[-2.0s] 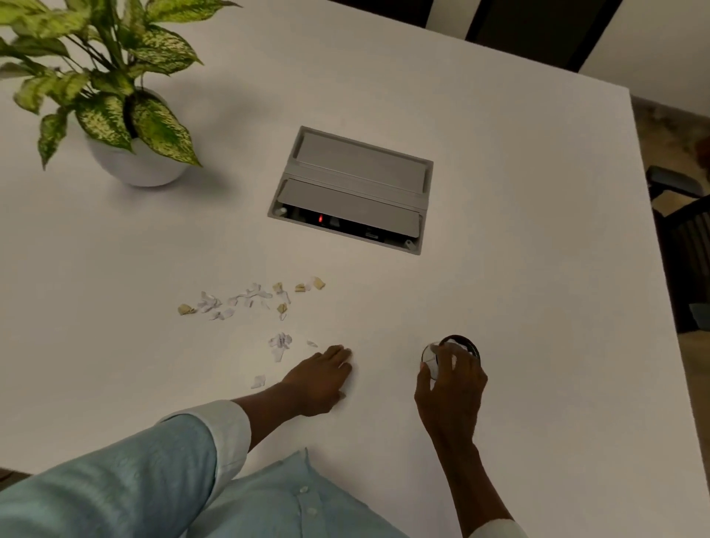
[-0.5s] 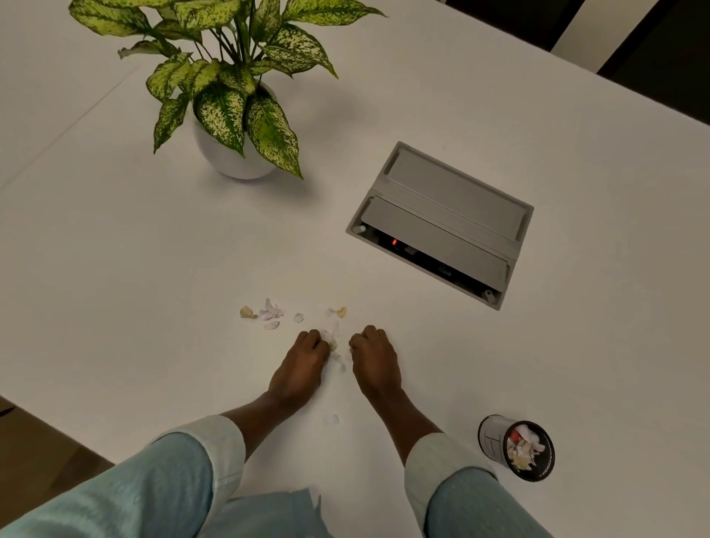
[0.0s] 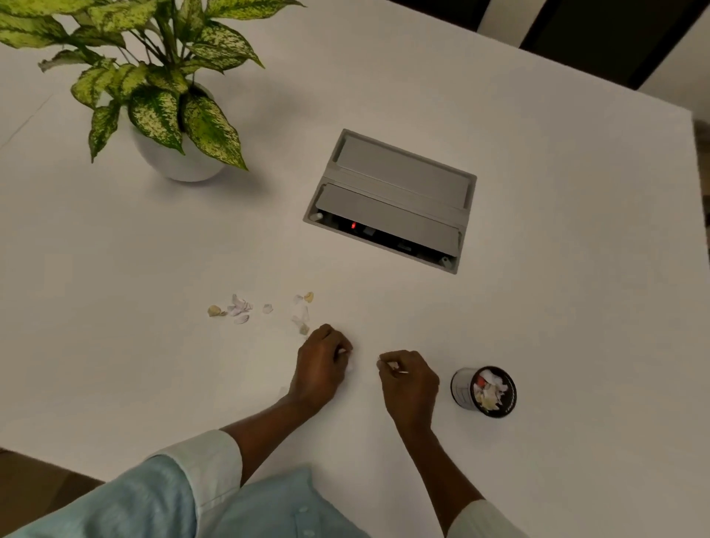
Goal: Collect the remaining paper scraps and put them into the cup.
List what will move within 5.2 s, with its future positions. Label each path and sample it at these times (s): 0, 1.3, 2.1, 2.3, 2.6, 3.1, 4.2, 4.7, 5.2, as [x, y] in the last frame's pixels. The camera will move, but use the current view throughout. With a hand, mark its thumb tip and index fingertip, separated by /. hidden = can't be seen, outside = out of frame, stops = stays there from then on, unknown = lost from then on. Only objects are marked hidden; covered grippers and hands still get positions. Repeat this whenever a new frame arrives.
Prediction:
bunch of small mixed paper scraps: [302, 323] [302, 323] [302, 323] [302, 323] [302, 323] [308, 343] [500, 398] [505, 390] hidden
bunch of crumpled white paper scraps: [393, 366] [502, 388] hidden hidden hidden hidden hidden hidden hidden
left hand: [337, 354]/[346, 352] [420, 422]/[410, 371] [325, 395]/[325, 365] [291, 374]/[292, 343] [290, 347]/[287, 304] [287, 333]/[295, 328] [477, 386]/[483, 390] [460, 397]/[460, 382] [362, 430]/[370, 355]
right hand: [382, 365]/[383, 361] [476, 416]/[493, 388] [393, 391]/[399, 372] [341, 392]/[363, 357] [305, 400]/[329, 337] [316, 363]/[316, 358] [506, 417]/[504, 414] [496, 421]/[505, 398] [462, 405]/[484, 388]

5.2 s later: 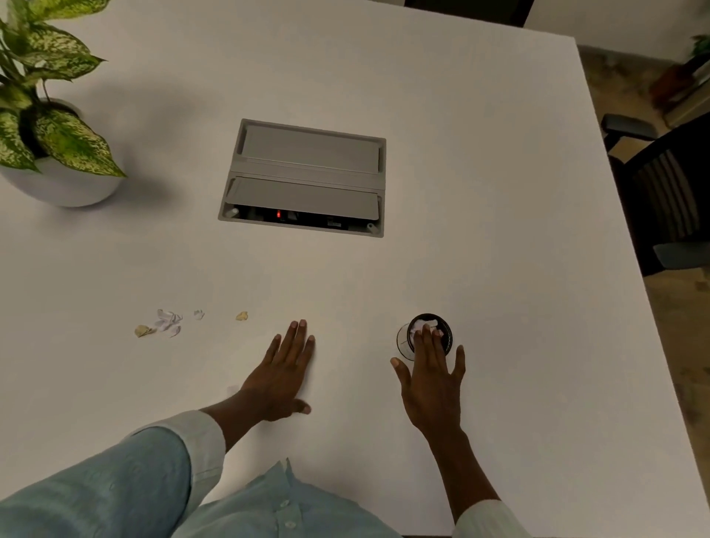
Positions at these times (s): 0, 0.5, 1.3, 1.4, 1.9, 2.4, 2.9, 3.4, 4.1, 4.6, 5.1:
yellow paper scrap: [242, 316] [242, 316] [242, 316] [242, 316] [235, 319] [243, 345] [253, 375] [428, 347] hidden hidden hidden
white paper scrap: [232, 389] [232, 389] [232, 389] [232, 389] [212, 388] [192, 386] [233, 375] [388, 330] hidden hidden hidden
left hand: [315, 406]/[309, 334] [313, 406]/[307, 334] [242, 425]/[231, 382] [232, 429]/[211, 388] [222, 409]/[223, 404] [204, 393]/[195, 390] [243, 370]/[236, 370] [383, 332]/[387, 327] [323, 337]/[328, 335] [148, 387]/[158, 378] [147, 354]/[122, 330]
right hand: [399, 357]/[421, 336] [416, 367]/[424, 358] [321, 377]/[318, 369] [303, 376]/[301, 366] [257, 340]/[243, 318] [260, 342]/[249, 342] [266, 378]/[261, 376] [431, 347]/[430, 348] [383, 346]/[378, 340] [258, 347]/[259, 336] [188, 346]/[186, 300]

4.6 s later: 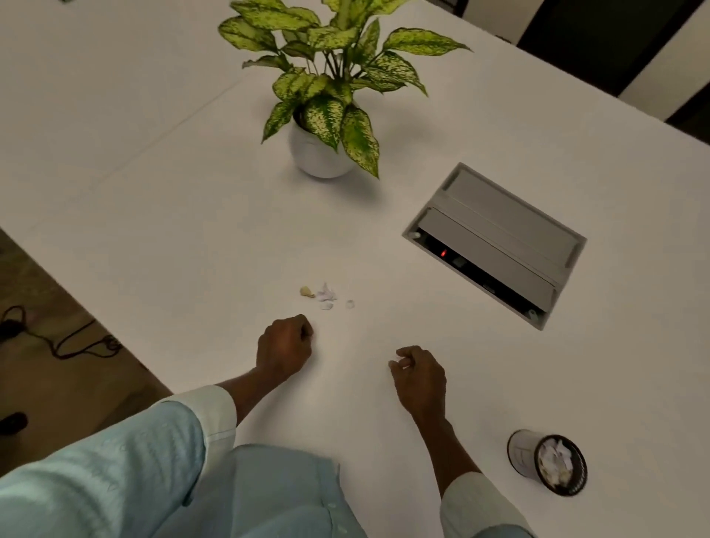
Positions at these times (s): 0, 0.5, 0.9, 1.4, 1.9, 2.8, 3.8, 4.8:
bunch of white and yellow paper scraps: [322, 295] [322, 295] [318, 296] [329, 316] [359, 367] [302, 355] [322, 358] [413, 424]
small round white paper scrap: [351, 304] [351, 304] [351, 304] [351, 304] [351, 304] [351, 304] [336, 354] hidden
left hand: [299, 341]/[307, 338] [304, 313]/[298, 284] [307, 302]/[307, 299] [315, 314]/[313, 313] [361, 363]/[372, 360] [304, 322]/[318, 341] [319, 319]/[339, 347] [465, 422]/[445, 449]
right hand: [392, 364]/[397, 355] [336, 325]/[352, 288] [325, 307]/[320, 280] [348, 330]/[341, 329] [367, 374]/[361, 367] [357, 319]/[351, 300] [345, 357]/[338, 351] [428, 409]/[399, 383]

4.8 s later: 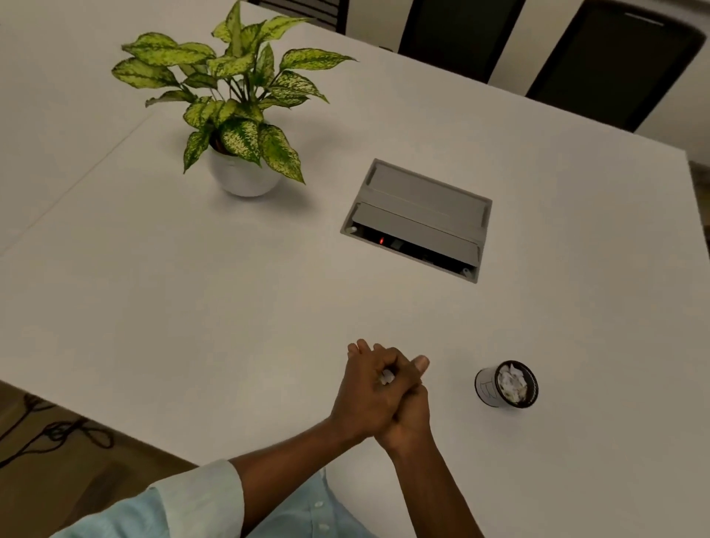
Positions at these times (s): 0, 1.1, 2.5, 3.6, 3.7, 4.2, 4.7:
bunch of white and yellow paper scraps: [386, 377] [540, 394] hidden hidden hidden hidden hidden
left hand: [425, 358]/[416, 385] [390, 443]/[398, 365] [385, 441]/[395, 364] stops
right hand: [394, 358]/[366, 350] [555, 383]/[539, 372] [498, 391]/[518, 372] [468, 438]/[459, 419] [463, 442]/[456, 422] [530, 390]/[526, 383] [490, 392]/[512, 379]

